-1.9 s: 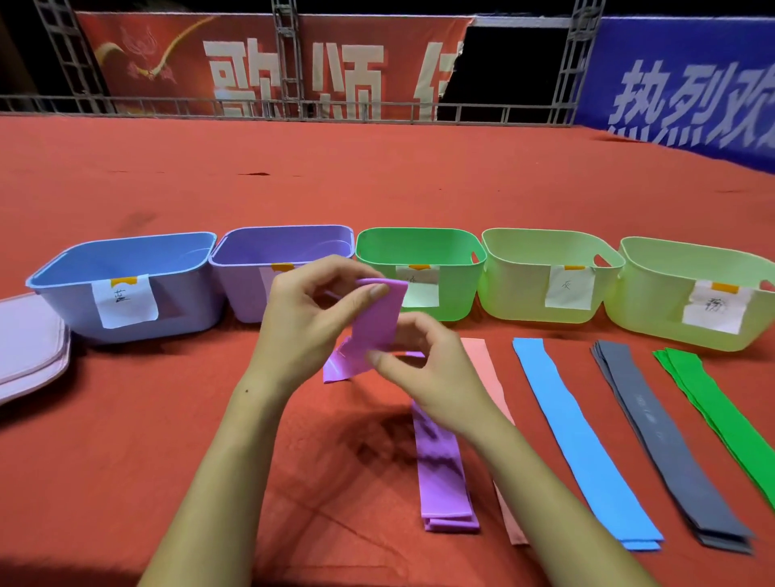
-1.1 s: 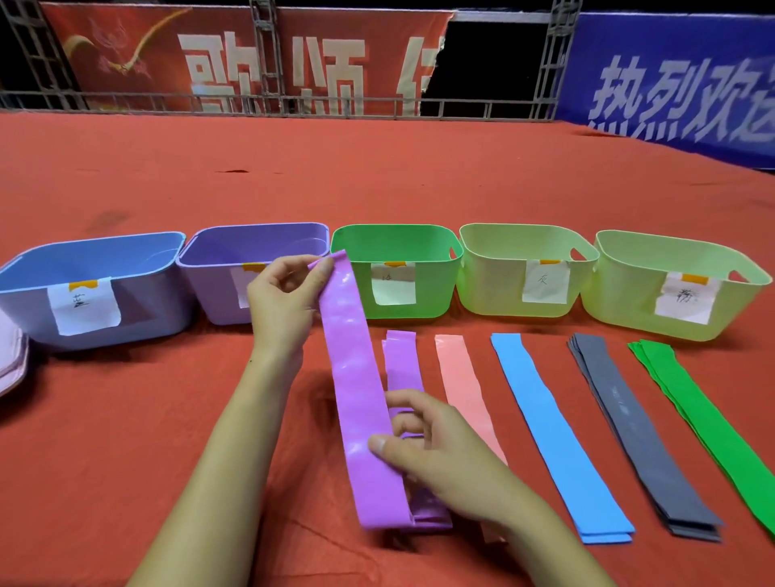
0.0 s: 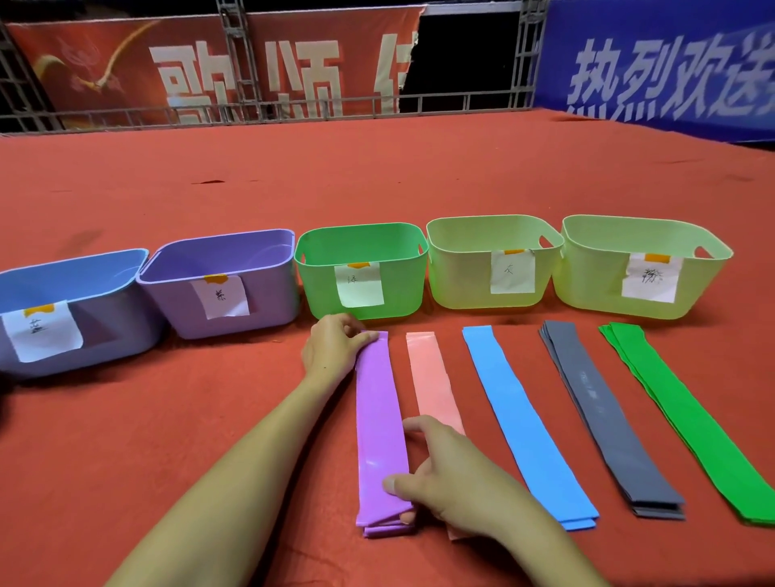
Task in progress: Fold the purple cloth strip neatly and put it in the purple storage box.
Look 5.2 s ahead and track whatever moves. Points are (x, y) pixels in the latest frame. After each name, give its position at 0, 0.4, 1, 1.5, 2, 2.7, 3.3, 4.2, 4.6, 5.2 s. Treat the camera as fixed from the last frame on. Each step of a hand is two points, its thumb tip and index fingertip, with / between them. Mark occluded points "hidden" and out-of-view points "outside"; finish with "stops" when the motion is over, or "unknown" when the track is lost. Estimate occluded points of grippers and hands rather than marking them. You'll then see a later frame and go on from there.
stack of purple cloth strips: (385, 529) (385, 529) (379, 438) (373, 434) (368, 425) stops
left hand: (376, 331)/(363, 336) (371, 331)/(358, 330) (371, 421)/(367, 424) (370, 517)/(366, 492) (364, 492)/(368, 480) (371, 486)/(371, 480) (370, 466)/(372, 458) (383, 481)/(372, 443) (376, 476)/(372, 446) (378, 461)/(370, 443)
right hand: (386, 479)/(390, 426) (383, 480)/(403, 438) (383, 483)/(388, 479) (400, 519)/(400, 501) (388, 506)/(387, 479) (387, 487)/(391, 475) (390, 460)/(388, 454) (386, 439)/(382, 447) (385, 432)/(382, 437) (381, 470)/(384, 445)

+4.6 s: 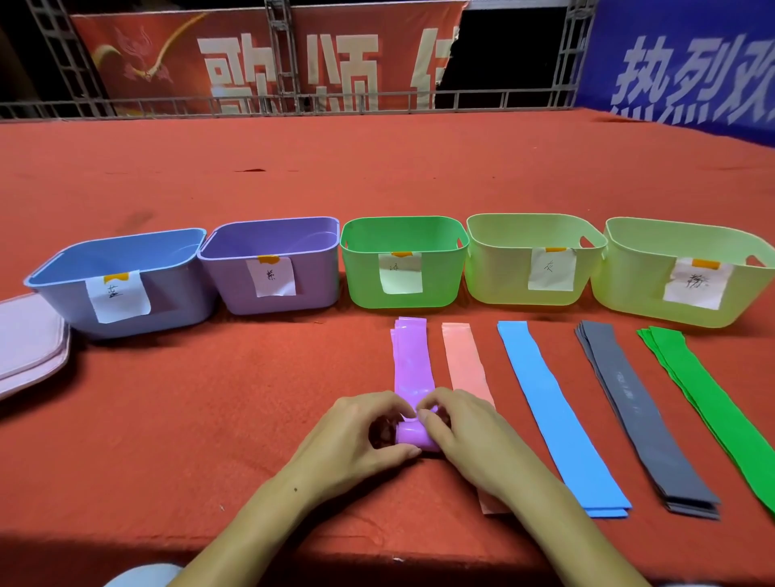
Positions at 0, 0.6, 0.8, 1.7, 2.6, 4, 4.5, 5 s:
purple cloth strip: (415, 397) (415, 398) (414, 398) (415, 392) (414, 385) (413, 363) (414, 359) (414, 356)
stack of purple cloth strips: (415, 399) (415, 400) (414, 400) (415, 394) (414, 387) (413, 363) (414, 359) (414, 356)
left hand: (415, 449)/(412, 422) (418, 435)/(409, 419) (415, 427)/(410, 416) (415, 419)/(412, 396) (408, 407)/(404, 385) (405, 365)/(406, 352) (404, 352)/(402, 353) (403, 378)/(403, 344)
right hand: (425, 410)/(421, 415) (422, 442)/(423, 422) (422, 440)/(422, 407) (421, 420)/(422, 400) (418, 421)/(425, 388) (411, 392)/(422, 361) (414, 375)/(418, 366) (416, 369)/(422, 342)

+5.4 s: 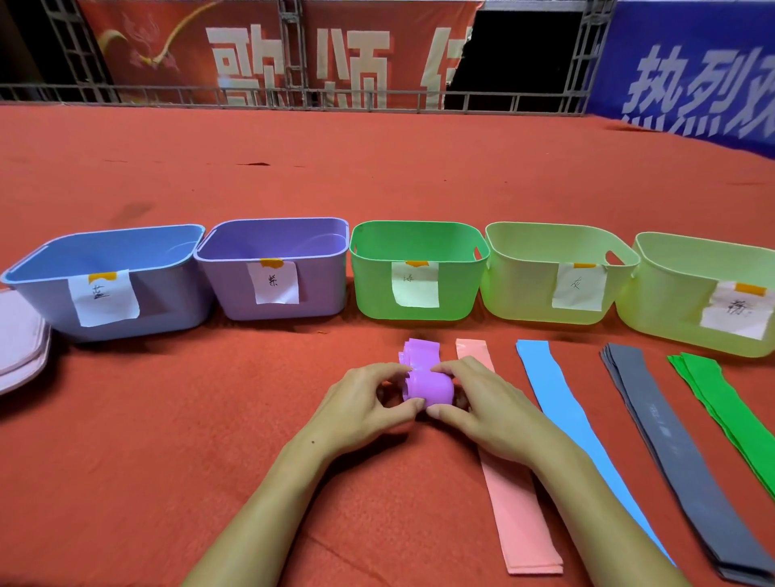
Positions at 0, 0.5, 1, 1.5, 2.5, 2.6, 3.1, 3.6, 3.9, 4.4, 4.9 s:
purple cloth strip: (427, 382) (428, 384) (424, 384) (424, 382) (424, 365) (423, 362) (427, 341) (400, 359) (384, 339) (322, 322) (285, 219)
stack of purple cloth strips: (427, 382) (428, 384) (424, 384) (424, 382) (424, 365) (423, 362) (427, 341) (400, 359) (384, 339) (322, 322) (285, 219)
left hand: (423, 401)/(418, 376) (417, 389)/(413, 379) (418, 394)/(419, 370) (417, 398)/(417, 363) (416, 354)/(404, 371) (417, 350)/(404, 360) (411, 351)/(405, 326) (392, 355)/(395, 319) (378, 349)/(366, 311) (318, 346)/(314, 301) (279, 243)/(278, 204)
right hand: (430, 409)/(432, 372) (430, 397)/(435, 377) (428, 394)/(431, 382) (433, 374)/(426, 362) (423, 389)/(431, 343) (424, 382)/(429, 342) (424, 351)/(429, 344) (411, 347)/(400, 324) (385, 346)/(397, 323) (327, 330)/(346, 292) (299, 235)/(301, 198)

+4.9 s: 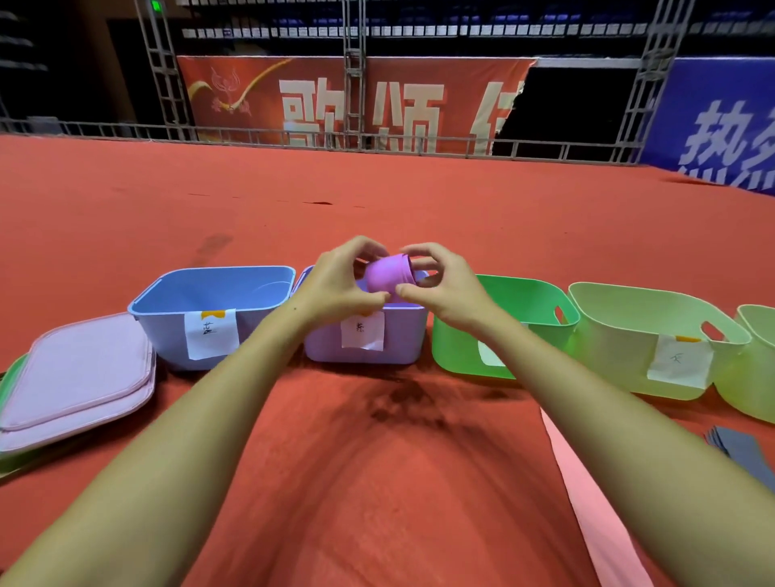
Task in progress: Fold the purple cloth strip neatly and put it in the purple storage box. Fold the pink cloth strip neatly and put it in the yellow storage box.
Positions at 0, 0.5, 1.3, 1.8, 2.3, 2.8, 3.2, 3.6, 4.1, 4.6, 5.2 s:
left hand: (384, 298)/(384, 261) (375, 300)/(378, 281) (368, 304)/(375, 313) (423, 288)/(427, 294) (567, 432)/(564, 421) (635, 576)/(645, 571) outside outside outside outside outside
right hand: (401, 291)/(404, 255) (387, 297)/(392, 273) (393, 299)/(388, 298) (462, 305)/(455, 302) (605, 431)/(595, 417) outside/(673, 578) outside outside outside outside outside

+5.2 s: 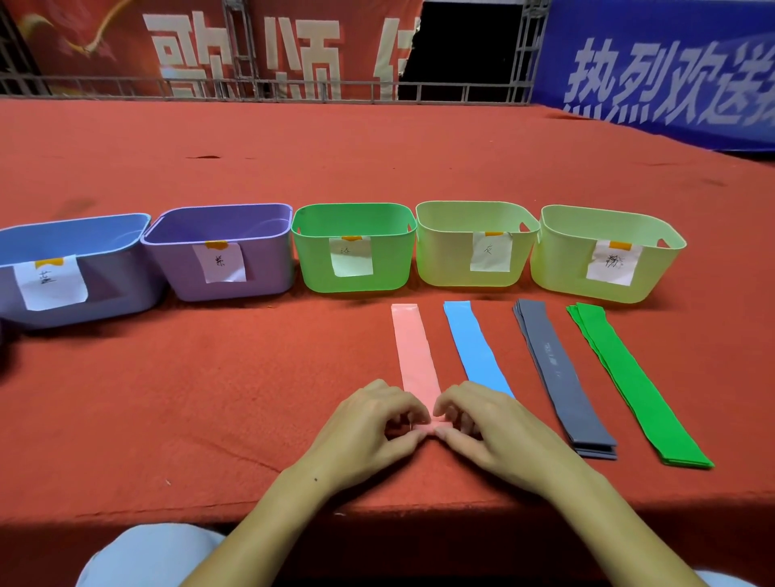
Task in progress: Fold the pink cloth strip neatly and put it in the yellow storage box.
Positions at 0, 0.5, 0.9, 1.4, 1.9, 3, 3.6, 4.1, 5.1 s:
left hand: (433, 429)/(426, 423) (426, 438)/(424, 417) (423, 420)/(424, 408) (423, 409)/(422, 396) (418, 414)/(418, 398) (412, 400)/(412, 381) (413, 394)/(412, 389) (414, 407)/(416, 381) (414, 406)/(412, 374)
right hand: (437, 430)/(440, 416) (437, 433)/(437, 418) (432, 433)/(435, 411) (433, 417)/(434, 403) (431, 408)/(429, 399) (419, 390)/(413, 386) (429, 411)/(424, 390) (424, 405)/(419, 388) (422, 400)/(421, 390)

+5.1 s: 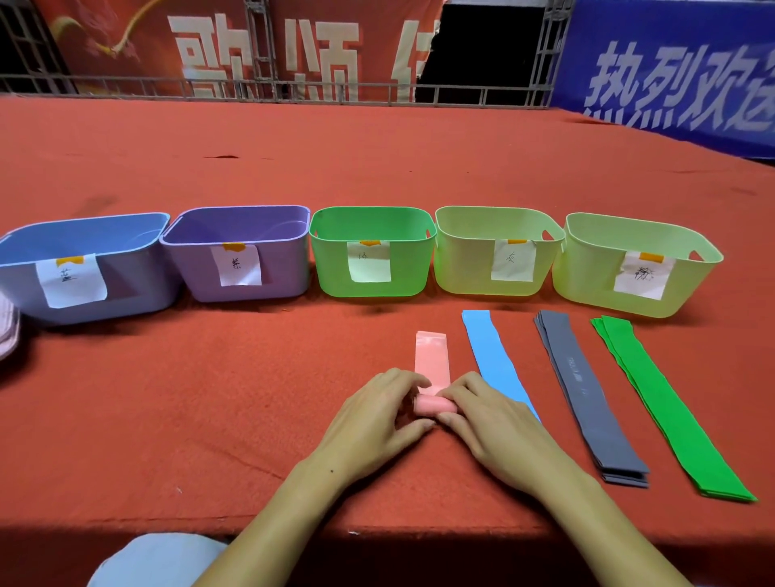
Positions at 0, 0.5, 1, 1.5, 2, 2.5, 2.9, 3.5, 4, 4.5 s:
pink cloth strip: (432, 380) (434, 384) (434, 389) (433, 387) (434, 394) (433, 394) (433, 398) (431, 398) (431, 398) (428, 387)
left hand: (432, 420)/(430, 387) (429, 406)/(428, 393) (427, 400)/(431, 379) (427, 413)/(428, 394) (425, 402)/(429, 391) (426, 414)/(431, 390) (426, 410)/(424, 388) (427, 418)/(422, 393) (427, 421)/(424, 386) (421, 398)/(421, 381)
right hand: (440, 414)/(439, 403) (438, 427)/(442, 397) (438, 414)/(440, 401) (432, 407)/(434, 402) (435, 419)/(438, 402) (438, 414)/(439, 386) (435, 422)/(444, 391) (439, 426)/(440, 396) (438, 417)/(436, 390) (434, 398)/(433, 373)

